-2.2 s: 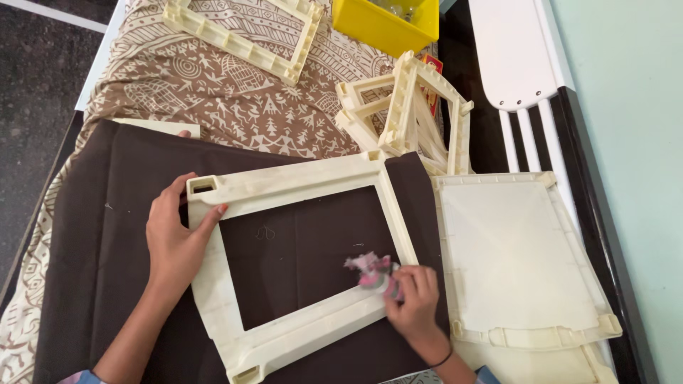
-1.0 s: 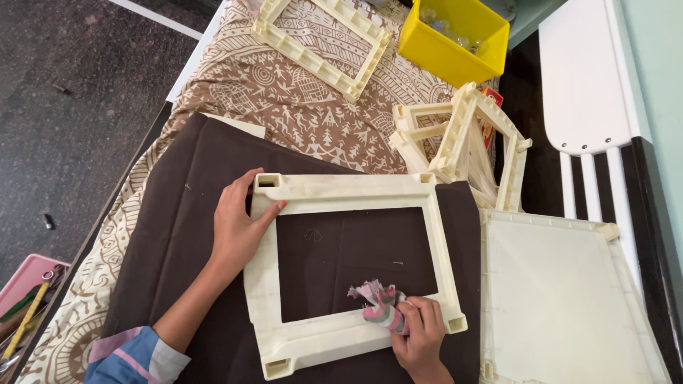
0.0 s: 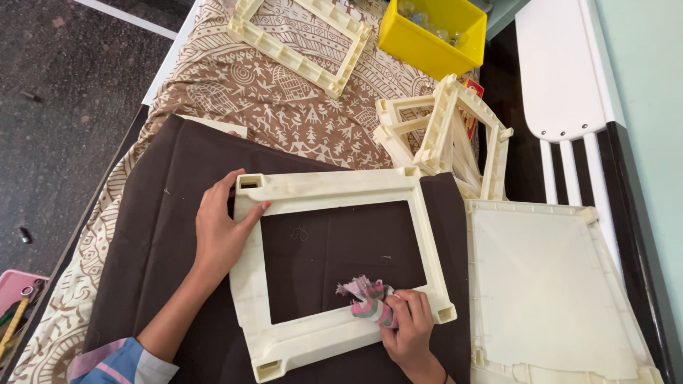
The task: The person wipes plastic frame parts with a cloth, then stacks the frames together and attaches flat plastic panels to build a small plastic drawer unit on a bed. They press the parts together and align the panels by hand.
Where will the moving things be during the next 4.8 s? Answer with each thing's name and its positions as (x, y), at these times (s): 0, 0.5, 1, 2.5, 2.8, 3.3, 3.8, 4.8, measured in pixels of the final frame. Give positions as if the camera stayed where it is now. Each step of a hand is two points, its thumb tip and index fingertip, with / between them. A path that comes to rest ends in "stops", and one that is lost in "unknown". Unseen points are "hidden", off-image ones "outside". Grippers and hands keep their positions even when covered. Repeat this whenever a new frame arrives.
pink and grey checked cloth: (369, 302) (367, 301) (272, 340) (242, 245) (239, 248) (238, 251) (243, 319) (266, 361)
left hand: (267, 205)/(242, 171) (266, 206)/(241, 171) (265, 206)/(242, 173) (240, 189)/(240, 172) (241, 187)/(241, 173) (245, 188)/(241, 172) (255, 196)/(239, 171) (272, 225)/(234, 165)
right hand: (382, 314)/(389, 300) (381, 314)/(387, 300) (297, 355)/(286, 335) (269, 235)/(246, 211) (264, 235)/(245, 211) (264, 242)/(242, 216) (278, 319)/(244, 301) (281, 371)/(272, 345)

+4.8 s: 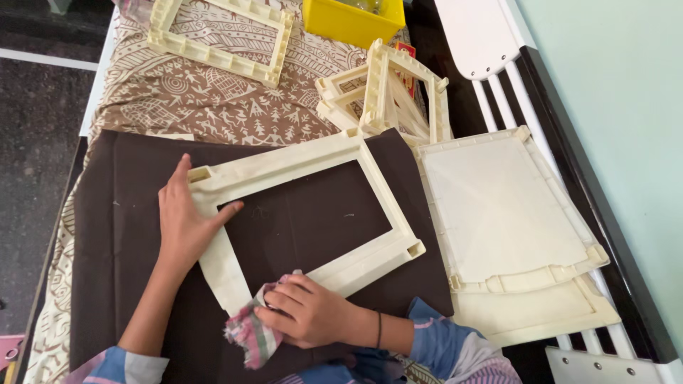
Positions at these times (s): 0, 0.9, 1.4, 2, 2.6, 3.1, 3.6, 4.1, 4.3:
pink and grey checked cloth: (258, 325) (386, 240) (352, 169) (327, 174) (261, 220) (357, 135) (255, 183) (255, 191) (256, 196)
left hand: (237, 206)/(184, 156) (224, 205)/(206, 158) (228, 207)/(210, 160) (230, 208)/(211, 163) (233, 202)/(207, 160) (229, 201)/(195, 160) (202, 184)/(199, 158) (221, 197)/(204, 160) (208, 200)/(205, 165)
right hand: (276, 332)/(260, 308) (409, 245)/(392, 226) (371, 172)/(359, 157) (337, 175)/(335, 163) (283, 221)/(264, 209) (369, 147)/(370, 133) (276, 194)/(265, 175) (279, 207)/(254, 182) (279, 212)/(256, 185)

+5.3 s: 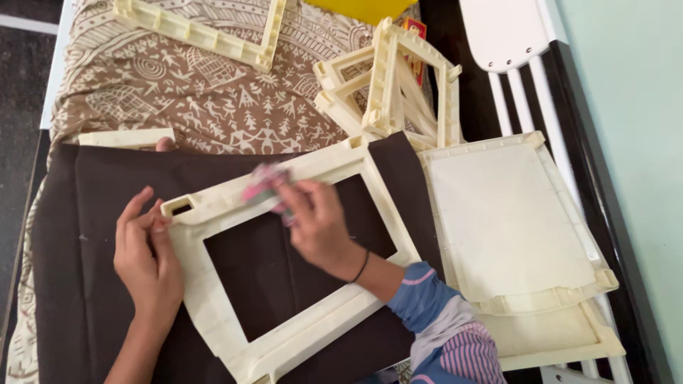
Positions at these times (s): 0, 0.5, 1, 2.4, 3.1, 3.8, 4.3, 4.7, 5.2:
cream rectangular plastic frame: (296, 256) (299, 253) hidden (294, 249) (296, 249) (285, 258) (281, 257) (287, 263) (291, 262)
pink and grey checked cloth: (269, 189) (232, 229) (268, 214) (182, 203) (189, 230) (347, 173) (350, 176) stops
left hand: (157, 219)/(165, 219) (195, 227)/(168, 198) unknown
right hand: (295, 208)/(280, 177) (265, 240)/(236, 232) (294, 241)/(282, 226) (193, 289)/(177, 225) (225, 261)/(197, 248) (357, 201)/(347, 174) (344, 202)/(343, 179) stops

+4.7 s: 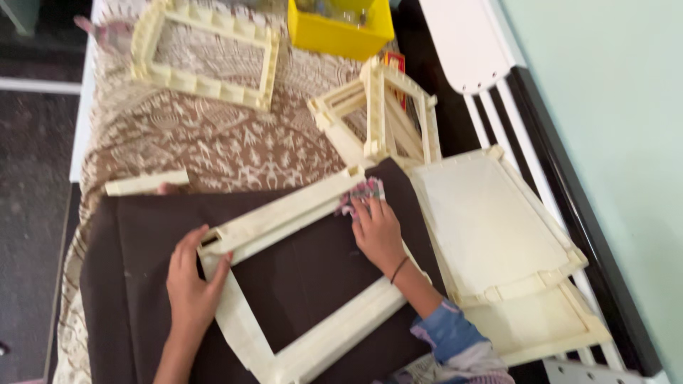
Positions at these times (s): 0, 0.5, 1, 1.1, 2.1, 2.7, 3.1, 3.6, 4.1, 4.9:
pink and grey checked cloth: (362, 196) (364, 196) (362, 194) (364, 195) (362, 193) (364, 192) (363, 191) (337, 212) (301, 196) (203, 251)
left hand: (226, 250)/(204, 225) (230, 252)/(207, 226) (229, 252)/(206, 227) (229, 252)/(206, 227) (231, 251)/(208, 226) (231, 251)/(208, 227) (231, 251)/(208, 228) (232, 251)/(207, 226) (228, 252)/(185, 223) (188, 250)/(181, 219)
right hand: (356, 218)/(353, 197) (358, 218)/(356, 198) (358, 218)/(355, 196) (358, 218)/(354, 196) (357, 214)/(357, 187) (357, 214)/(356, 187) (358, 214)/(356, 186) (335, 237)/(322, 205) (316, 198)/(308, 185) (225, 279)/(196, 264)

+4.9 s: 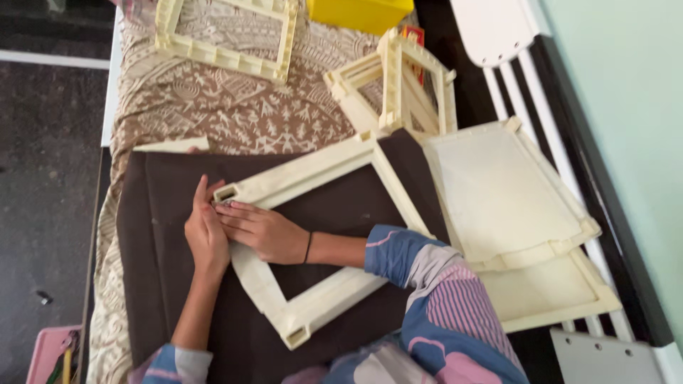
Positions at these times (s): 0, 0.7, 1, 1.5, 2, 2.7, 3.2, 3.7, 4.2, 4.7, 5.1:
pink and grey checked cloth: (223, 206) (236, 288) (285, 300) (284, 301) (306, 303) (390, 203) (346, 149) (272, 193) (371, 169) (385, 183) (369, 168)
left hand: (211, 201)/(205, 175) (256, 207)/(229, 174) (254, 206)/(226, 181) (253, 205)/(227, 182) (252, 208)/(229, 182) (256, 209)/(234, 188) (262, 210)/(240, 189) (256, 215)/(216, 171) (256, 211)/(225, 173) (255, 211)/(230, 176) (255, 211)/(232, 177)
right hand: (242, 234)/(217, 217) (258, 336)/(231, 312) (277, 363)/(246, 347) (262, 373)/(246, 370) (314, 316)/(307, 302) (406, 208)/(391, 196) (354, 153)/(338, 136) (280, 201)/(256, 199) (382, 180)/(366, 160) (386, 197)/(381, 172) (369, 182)/(366, 155)

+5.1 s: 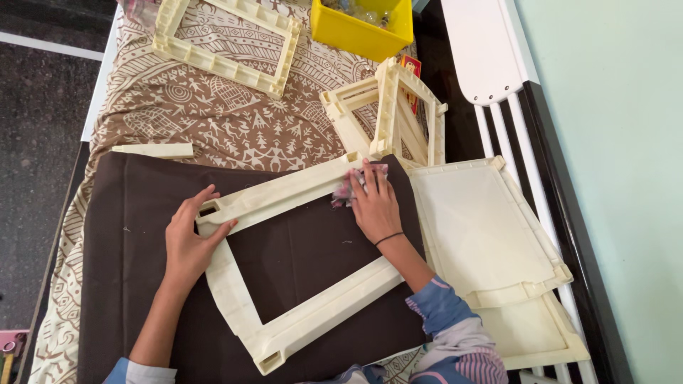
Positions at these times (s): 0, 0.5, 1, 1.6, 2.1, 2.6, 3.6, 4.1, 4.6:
cream rectangular plastic frame: (302, 255) (301, 255) (302, 254) (303, 250) (302, 250) (300, 252) (298, 254) (289, 250) (295, 254)
pink and grey checked cloth: (355, 186) (363, 199) (367, 270) (378, 340) (344, 346) (185, 205) (379, 187) (398, 185) (383, 171)
left hand: (233, 222)/(212, 185) (233, 221)/(214, 192) (234, 220)/(210, 186) (233, 218)/(214, 193) (233, 215)/(214, 190) (222, 226)/(207, 191) (230, 214)/(212, 185) (223, 207)/(199, 174) (224, 208)/(204, 177)
right hand: (355, 200)/(353, 172) (364, 217)/(365, 190) (370, 286)/(375, 278) outside outside/(335, 360) (205, 218)/(202, 188) (374, 197)/(386, 177) (387, 198)/(399, 182) (375, 186)/(389, 162)

